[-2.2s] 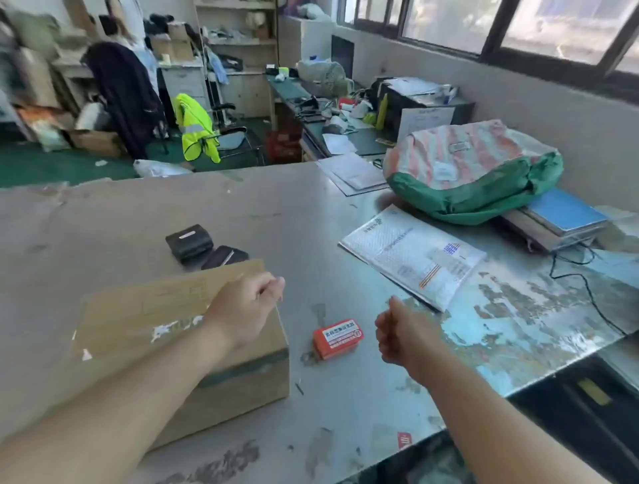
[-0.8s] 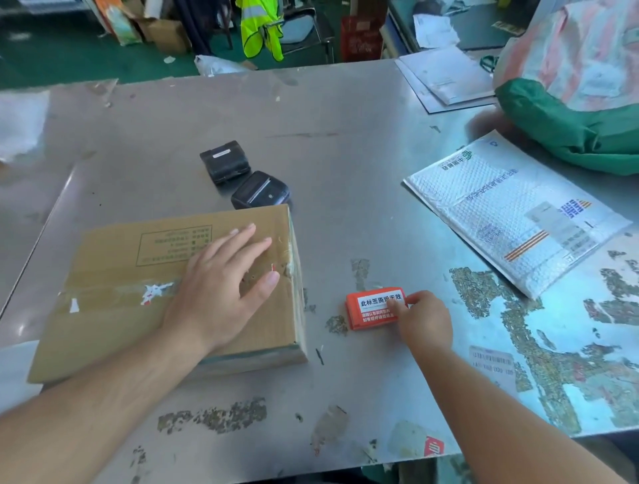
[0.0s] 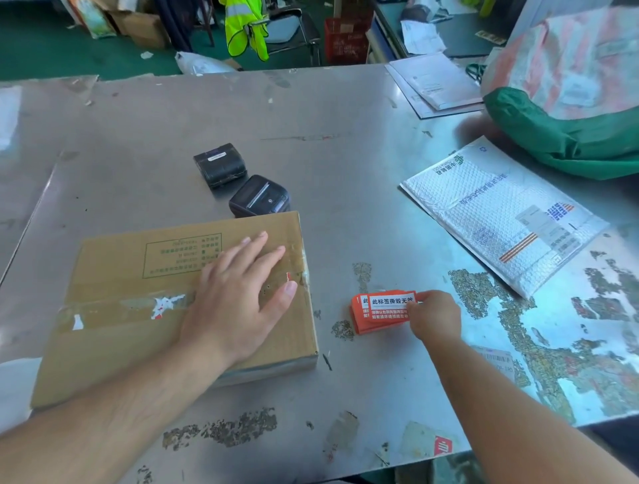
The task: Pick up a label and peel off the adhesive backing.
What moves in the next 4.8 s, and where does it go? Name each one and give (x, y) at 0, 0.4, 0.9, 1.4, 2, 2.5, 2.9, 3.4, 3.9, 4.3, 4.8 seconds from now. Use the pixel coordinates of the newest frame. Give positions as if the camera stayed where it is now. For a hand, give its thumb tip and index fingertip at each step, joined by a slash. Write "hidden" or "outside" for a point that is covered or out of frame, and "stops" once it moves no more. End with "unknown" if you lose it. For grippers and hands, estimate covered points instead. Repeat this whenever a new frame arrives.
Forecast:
red and white seal label: (387, 306) (385, 281) (293, 242) (167, 274) (146, 286) (137, 289) (110, 298) (111, 301) (110, 306) (117, 302) (122, 302)
left hand: (289, 280)/(282, 248) (280, 271)/(283, 248) (212, 230)/(243, 234) (135, 277)/(130, 291) (106, 285)/(104, 309) (96, 288)/(100, 310) (73, 296)/(106, 299) (57, 293)/(121, 284) (61, 297)/(110, 298) (87, 308)/(117, 295) (101, 308)/(121, 304)
right hand: (415, 303)/(411, 300) (403, 278)/(402, 278) (323, 244)/(317, 242) (195, 256)/(204, 263) (191, 256)/(193, 284) (181, 278)/(189, 262) (145, 315)/(132, 290) (147, 318)/(130, 292) (145, 327)/(125, 297) (152, 320)/(132, 295) (151, 321)/(131, 299)

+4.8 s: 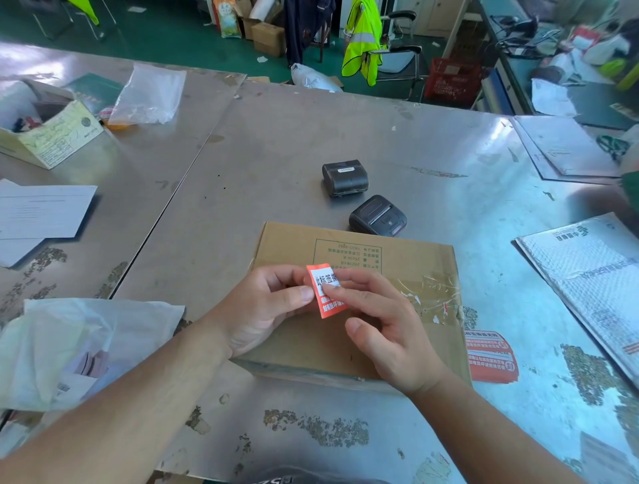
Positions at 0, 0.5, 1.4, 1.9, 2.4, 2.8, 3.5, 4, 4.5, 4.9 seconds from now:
red and white seal label: (326, 290) (325, 290) (328, 288) (339, 271) (345, 271) (347, 269) (368, 297) (373, 278) (365, 278) (361, 279)
white label backing paper: hidden hidden hidden hidden hidden hidden hidden (357, 275) (327, 274) (309, 276)
left hand: (315, 291)/(325, 292) (319, 288)/(326, 288) (321, 286)/(328, 282) (338, 276)/(353, 269) (343, 271)/(350, 273) (345, 270)/(351, 272) (365, 289)/(359, 296) (357, 284)/(356, 289) (292, 243)/(309, 257) (317, 270)/(302, 272)
right hand: (349, 314)/(326, 288) (346, 315)/(326, 289) (345, 315)/(326, 278) (362, 306)/(338, 263) (376, 297)/(343, 269) (386, 281)/(344, 266) (379, 267)/(354, 292) (379, 264)/(364, 279) (381, 262)/(371, 271) (381, 262)/(372, 279)

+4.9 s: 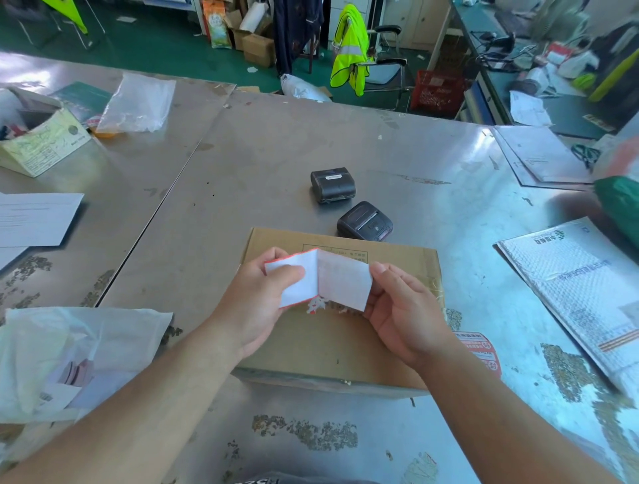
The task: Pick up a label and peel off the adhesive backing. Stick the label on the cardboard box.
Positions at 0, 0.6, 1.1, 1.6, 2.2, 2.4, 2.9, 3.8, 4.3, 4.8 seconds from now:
red and white seal label: (344, 280) (341, 263) (283, 268) (244, 241) (267, 245) (274, 267) (268, 275) (271, 285) stops
white label backing paper: (295, 278) (199, 266) hidden hidden (176, 245) (182, 243) (195, 261) (210, 268) (212, 267) (206, 273)
left hand: (302, 273)/(288, 275) (206, 233)/(227, 233) (267, 297)/(251, 263) (215, 233)/(211, 246) (199, 221)/(220, 231) (218, 226)/(223, 251) (230, 257)/(227, 275) (238, 270)/(222, 283) (239, 267)/(222, 278) (239, 269)/(219, 277)
right hand: (364, 264)/(355, 280) (359, 251)/(351, 260) (301, 256)/(293, 268) (276, 249)/(269, 265) (287, 244)/(279, 259) (294, 260)/(294, 277) (286, 267)/(292, 282) (286, 267)/(302, 289) (285, 265)/(303, 288) (279, 277)/(308, 277)

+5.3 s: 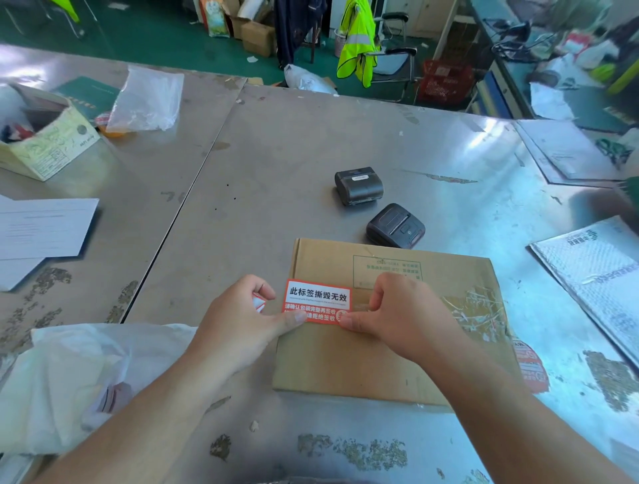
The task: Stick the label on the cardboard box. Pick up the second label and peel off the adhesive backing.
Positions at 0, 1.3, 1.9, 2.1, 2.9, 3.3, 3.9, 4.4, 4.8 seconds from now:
red and white seal label: (318, 302) (295, 295) stops
red and white seal label: (530, 365) (504, 359) (508, 348) (522, 345) (432, 318) (394, 310) (393, 298) (388, 317) (389, 317)
white label backing paper: (259, 302) (477, 312) (474, 309) (474, 308) (374, 321) (330, 317) (350, 305) (349, 310) (358, 310)
left hand: (302, 310)/(273, 298) (494, 302)/(488, 296) (506, 299)/(487, 306) (503, 311)/(484, 304) (418, 312)/(401, 333) (367, 307)/(368, 330) (392, 294)/(390, 311) (392, 310)/(396, 311) (415, 315)/(392, 313)
right hand: (338, 315)/(375, 306) (513, 334)/(534, 360) (527, 333)/(532, 350) (546, 327)/(547, 333) (469, 316)/(484, 321) (422, 290)/(435, 311) (419, 324)/(399, 305) (425, 334)/(394, 310) (426, 343)/(395, 309)

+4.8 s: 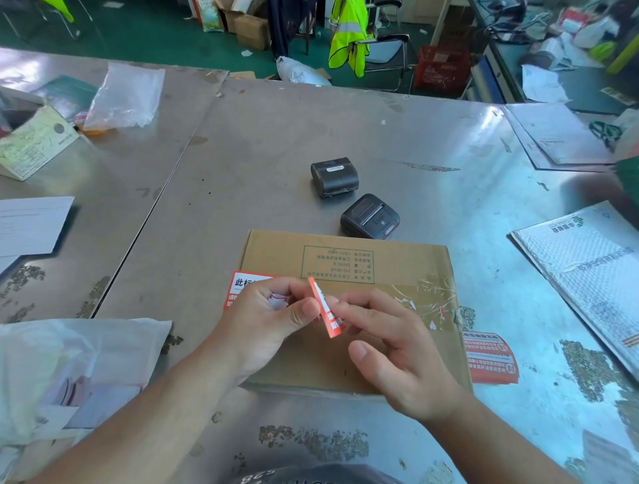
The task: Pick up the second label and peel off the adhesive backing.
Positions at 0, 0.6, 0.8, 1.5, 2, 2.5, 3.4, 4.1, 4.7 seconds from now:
red and white seal label: (326, 307) (322, 307) (320, 309) (318, 312) (320, 310) (319, 310) (336, 294) (337, 292) (359, 316)
white label backing paper: (279, 300) (274, 302) (273, 303) (272, 305) (268, 308) (270, 305) (293, 290) (300, 289) (321, 310)
left hand: (325, 304)/(325, 303) (317, 303)/(320, 308) (315, 307)/(319, 309) (317, 310)/(317, 313) (310, 316)/(315, 319) (309, 315)/(311, 316) (333, 292)/(334, 296) (337, 287)/(342, 296) (352, 310)/(347, 314)
right hand: (353, 333)/(328, 300) (348, 328)/(327, 296) (345, 330)/(324, 299) (340, 345)/(320, 304) (343, 342)/(323, 304) (336, 346)/(322, 306) (361, 320)/(341, 285) (364, 317)/(338, 283) (387, 265)/(344, 309)

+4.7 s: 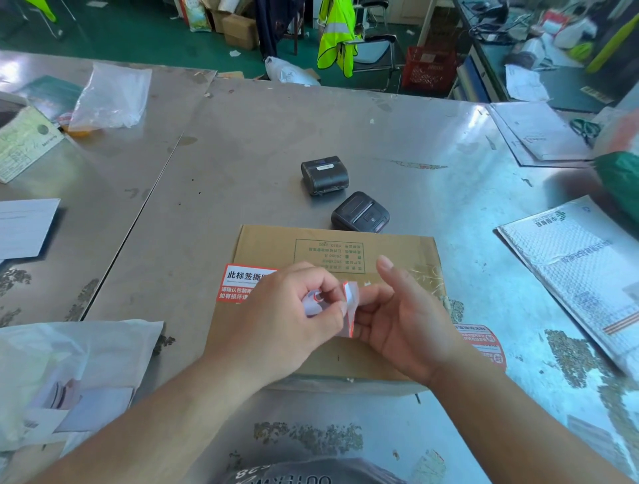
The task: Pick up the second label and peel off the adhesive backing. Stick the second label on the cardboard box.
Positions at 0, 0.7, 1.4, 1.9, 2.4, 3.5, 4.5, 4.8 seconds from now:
red and white seal label: (349, 307) (349, 308) (345, 291) (348, 302) (341, 282) (353, 277) (303, 240) (317, 252)
white label backing paper: (313, 303) (311, 303) (242, 278) hidden hidden hidden hidden hidden
white label backing paper: hidden hidden (296, 282) (306, 302) (270, 272) (287, 295) (251, 280) (259, 280)
left hand: (342, 302)/(337, 306) (342, 303)/(338, 306) (271, 283)/(263, 287) (292, 259)/(299, 276) (263, 271)/(261, 267) (334, 303)/(318, 283) (295, 251)/(292, 262) (303, 252)/(303, 267)
right hand: (375, 258)/(335, 302) (350, 277)/(331, 300) (369, 274)/(345, 281) (368, 277)/(338, 282) (378, 272)/(356, 276) (374, 267)/(382, 285) (332, 274)/(325, 288) (341, 275)/(348, 300)

